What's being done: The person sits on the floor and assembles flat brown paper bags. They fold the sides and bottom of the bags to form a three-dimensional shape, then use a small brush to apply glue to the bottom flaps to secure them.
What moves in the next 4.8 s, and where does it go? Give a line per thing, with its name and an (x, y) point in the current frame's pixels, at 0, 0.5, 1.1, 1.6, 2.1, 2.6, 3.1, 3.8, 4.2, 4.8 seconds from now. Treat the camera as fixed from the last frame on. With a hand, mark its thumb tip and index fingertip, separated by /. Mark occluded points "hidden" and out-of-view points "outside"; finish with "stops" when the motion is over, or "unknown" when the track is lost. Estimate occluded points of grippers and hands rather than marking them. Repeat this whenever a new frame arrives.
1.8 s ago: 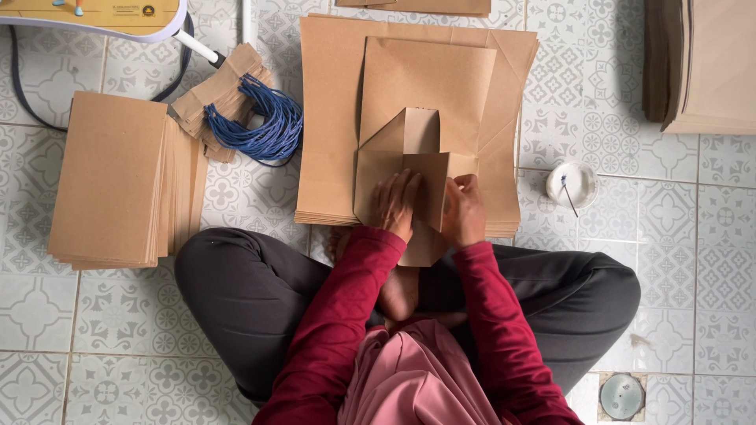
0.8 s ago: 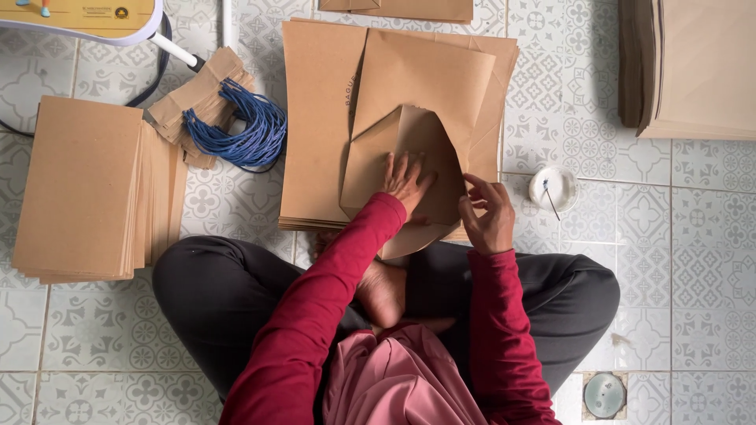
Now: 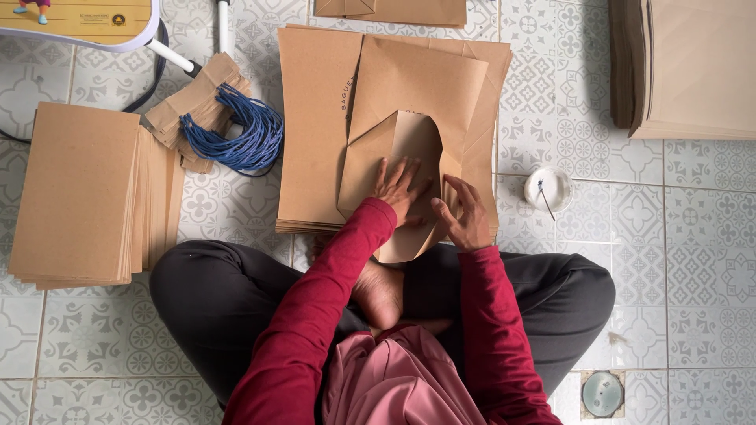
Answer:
small glue brush: (547, 201) (547, 201) (544, 200) (540, 201) (541, 202) (501, 173) (379, 179) (373, 192) (415, 175) (420, 169)
left hand: (424, 220)/(428, 180) (401, 192)/(401, 162) (385, 204)/(367, 162) (380, 197)/(368, 163) (373, 191)/(363, 162) (357, 183)/(356, 156) (357, 184)/(355, 157) (357, 185)/(356, 159) (379, 191)/(374, 167) (376, 198)/(376, 170)
right hand: (432, 200)/(446, 174) (421, 211)/(432, 182) (546, 212)/(547, 205) (549, 211)/(545, 208) (553, 210)/(547, 208) (520, 185)/(514, 177) (393, 174)/(392, 175) (387, 190)/(385, 191) (426, 178)/(424, 177) (435, 165)/(435, 164)

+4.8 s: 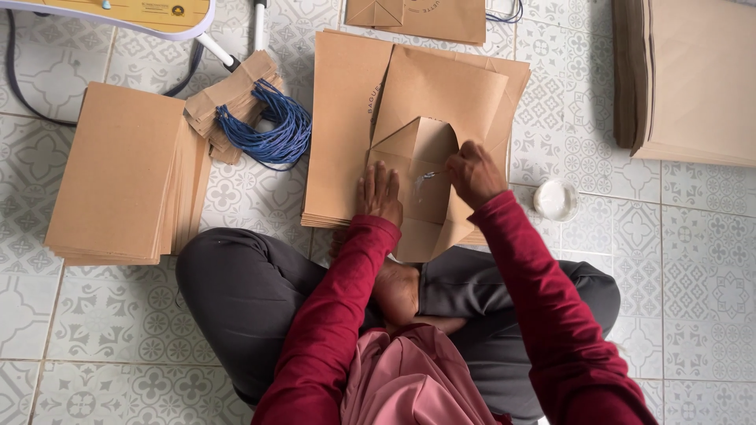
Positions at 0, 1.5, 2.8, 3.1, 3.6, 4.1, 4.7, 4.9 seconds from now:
small glue brush: (439, 172) (534, 164) (563, 221) (563, 221) (563, 221) (555, 216) (554, 212) (558, 210)
left hand: (393, 200)/(394, 172) (394, 202)/(394, 172) (397, 195)/(396, 166) (403, 182)/(397, 155) (394, 195)/(393, 165) stops
right hand: (452, 171)/(451, 169) (561, 151)/(557, 154) (425, 199)/(438, 168) (426, 199)/(434, 169) (423, 236)/(431, 205) (555, 229)/(560, 220) (561, 222)/(559, 218) (566, 221)/(563, 217)

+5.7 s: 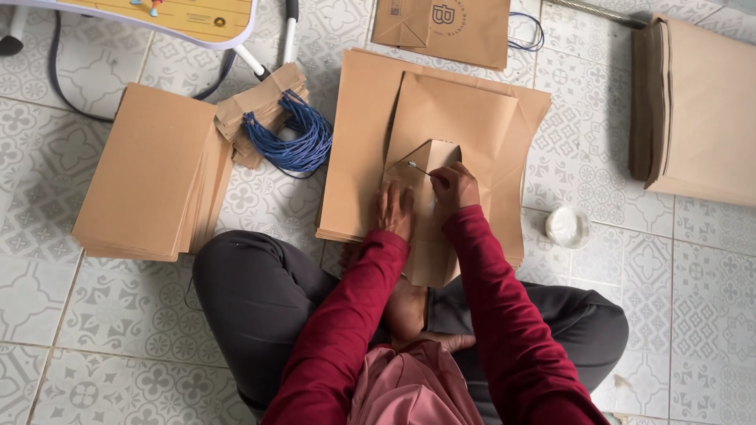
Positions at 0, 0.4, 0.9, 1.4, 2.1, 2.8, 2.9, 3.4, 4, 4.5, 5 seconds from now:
small glue brush: (425, 171) (432, 166) (437, 163) (406, 184) (416, 178) (407, 182) (404, 183) (435, 162) (452, 157) (463, 159) (461, 157)
left hand: (419, 193)/(407, 180) (408, 202)/(411, 188) (414, 203)/(416, 195) stops
right hand: (432, 179)/(431, 175) (438, 173)/(436, 170) (444, 171)/(443, 169) (412, 189)/(411, 186) (423, 185)/(421, 184) (412, 189)/(411, 187) (409, 190)/(408, 189) (442, 171)/(441, 169) (459, 166)/(458, 162) stops

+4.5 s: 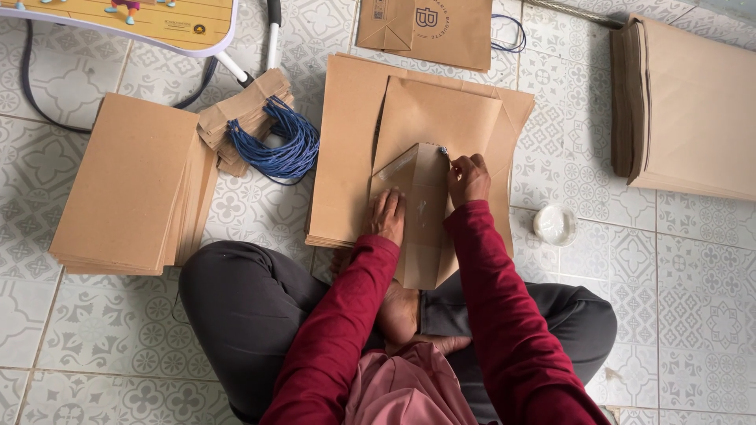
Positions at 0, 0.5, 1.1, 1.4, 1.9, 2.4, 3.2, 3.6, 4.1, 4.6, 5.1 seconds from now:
small glue brush: (450, 161) (448, 159) (443, 160) (447, 161) (448, 158) (467, 169) (464, 179) (466, 179) (471, 185) (462, 172) (481, 195)
left hand: (400, 207)/(403, 197) (401, 208)/(404, 196) (400, 209)/(404, 197) (401, 209)/(404, 196) (400, 207)/(406, 195) (440, 223)/(424, 186) (437, 233)/(442, 212) stops
right hand: (453, 168)/(453, 166) (450, 168)/(449, 166) (446, 170)/(446, 166) (446, 171)/(445, 168) (449, 164)/(449, 161) (472, 178)/(468, 182) (472, 184)/(470, 182) (472, 184)/(471, 182) (479, 192)/(477, 189) (469, 178)/(468, 174) (490, 202)/(488, 198)

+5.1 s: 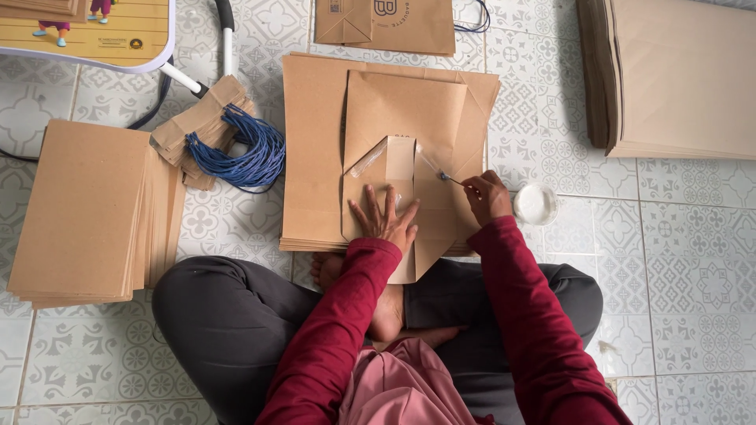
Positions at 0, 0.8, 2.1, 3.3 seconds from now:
small glue brush: (456, 182) (457, 185) (455, 260) (451, 255)
right hand: (466, 188)/(463, 184) (466, 189)/(462, 186) (465, 272)/(463, 266) (458, 264)/(457, 261)

